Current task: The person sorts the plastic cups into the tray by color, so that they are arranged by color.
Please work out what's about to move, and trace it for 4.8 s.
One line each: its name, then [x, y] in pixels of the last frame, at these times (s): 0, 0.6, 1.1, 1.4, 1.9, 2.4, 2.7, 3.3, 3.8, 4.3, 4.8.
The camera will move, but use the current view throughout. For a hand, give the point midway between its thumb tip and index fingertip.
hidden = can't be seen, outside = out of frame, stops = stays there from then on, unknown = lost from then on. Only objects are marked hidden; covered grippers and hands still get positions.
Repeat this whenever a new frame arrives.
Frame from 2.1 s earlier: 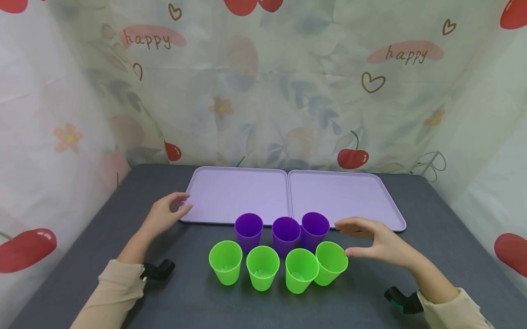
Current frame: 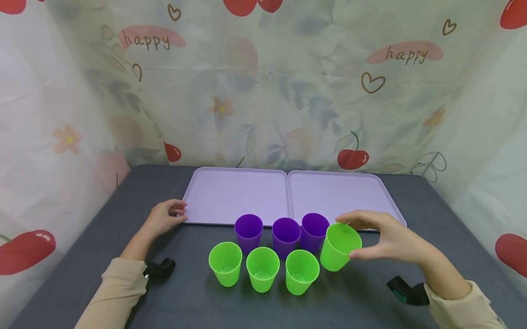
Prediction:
green plastic cup: [340, 246] [339, 229] [323, 209] [311, 199] [284, 188] [264, 185] [252, 189] [233, 191] [221, 193] [215, 200] [215, 202]
right hand: [341, 236] [341, 219] [326, 199] [312, 190] [284, 178] [262, 175] [251, 178] [232, 181] [219, 183] [213, 190] [215, 191]

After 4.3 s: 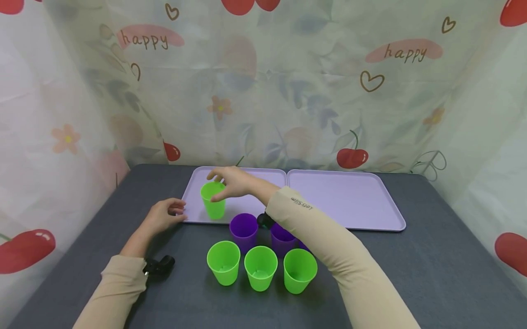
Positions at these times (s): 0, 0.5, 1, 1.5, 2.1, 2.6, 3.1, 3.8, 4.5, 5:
right hand: [212, 189] [213, 191] [211, 193] [210, 190] [235, 171] [270, 196] [293, 231] [301, 260] [298, 260] [303, 253]

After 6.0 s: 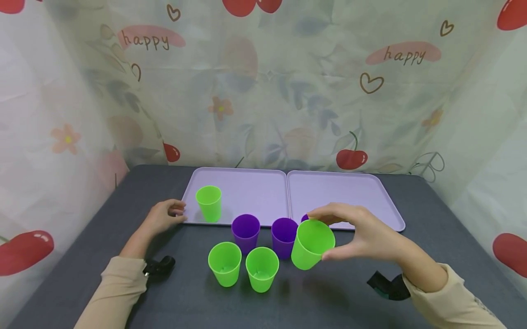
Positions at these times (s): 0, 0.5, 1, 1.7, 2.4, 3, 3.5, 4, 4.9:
green plastic cup: [312, 243] [312, 229] [302, 211] [286, 195] [273, 190] [264, 189] [255, 193] [248, 192] [237, 198]
right hand: [314, 235] [315, 221] [304, 203] [287, 187] [272, 180] [262, 180] [253, 183] [246, 183] [235, 189]

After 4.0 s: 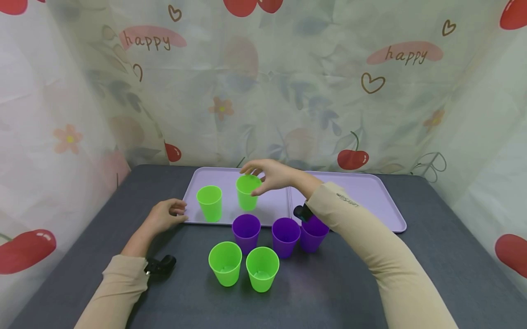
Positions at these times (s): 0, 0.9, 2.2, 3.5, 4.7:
green plastic cup: [249, 192] [238, 198] [235, 202] stops
right hand: [247, 183] [236, 189] [237, 184] [275, 218] [265, 259]

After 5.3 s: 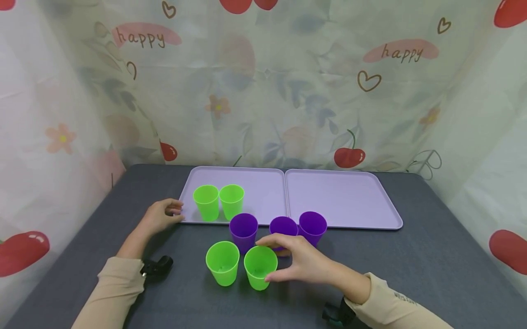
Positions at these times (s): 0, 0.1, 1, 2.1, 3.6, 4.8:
green plastic cup: [260, 267] [261, 266] [270, 250] [281, 223] [282, 195] [270, 192]
right hand: [262, 258] [262, 257] [272, 241] [285, 213] [284, 185] [271, 180]

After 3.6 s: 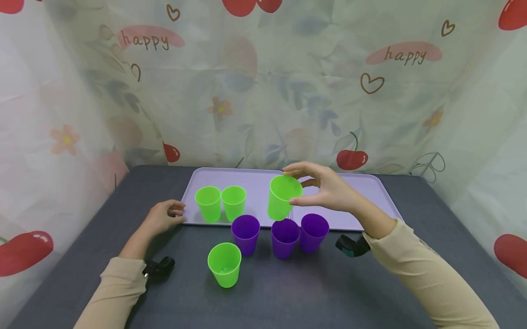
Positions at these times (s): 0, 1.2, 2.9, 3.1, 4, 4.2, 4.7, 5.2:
green plastic cup: [284, 196] [273, 194] [264, 204] [262, 206] stops
right hand: [286, 186] [273, 182] [262, 195] [260, 196] [258, 193] [259, 184] [263, 187] [264, 205]

